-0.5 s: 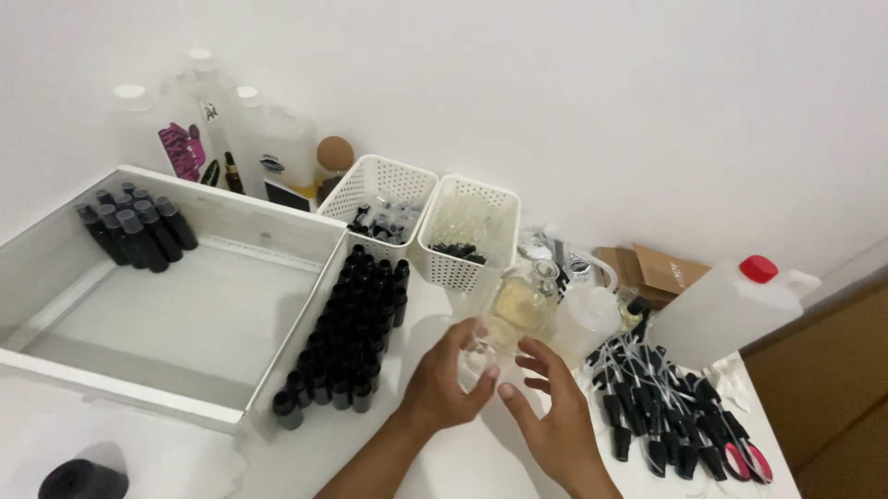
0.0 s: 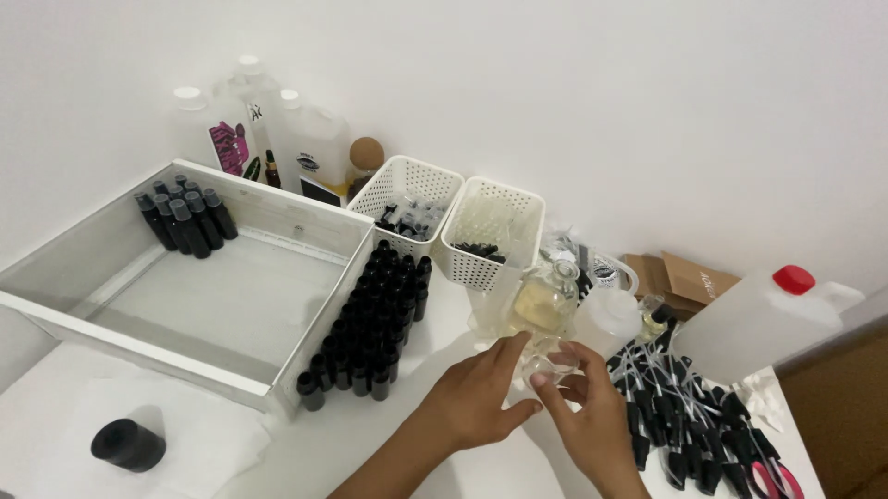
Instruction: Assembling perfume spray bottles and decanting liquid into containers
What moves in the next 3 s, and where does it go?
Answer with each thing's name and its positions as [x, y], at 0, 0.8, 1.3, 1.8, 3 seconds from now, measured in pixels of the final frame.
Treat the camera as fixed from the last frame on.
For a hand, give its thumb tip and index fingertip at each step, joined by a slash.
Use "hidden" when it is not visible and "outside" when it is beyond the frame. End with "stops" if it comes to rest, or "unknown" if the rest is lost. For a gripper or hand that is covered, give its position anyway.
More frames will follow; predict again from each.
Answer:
small clear measuring beaker: [542, 369] [551, 357] [538, 360] [540, 353] [534, 206]
small black perfume bottle: [309, 391] [317, 419] [447, 354] [469, 242] [479, 237]
left hand: [537, 406]/[527, 336] [310, 422]/[314, 427] [455, 364]/[443, 342] [476, 253]/[473, 228] [481, 253]/[484, 221]
right hand: [540, 378]/[561, 349] [538, 371]/[559, 338] [524, 378]/[544, 340] [532, 370]/[549, 332] [542, 229]/[537, 181]

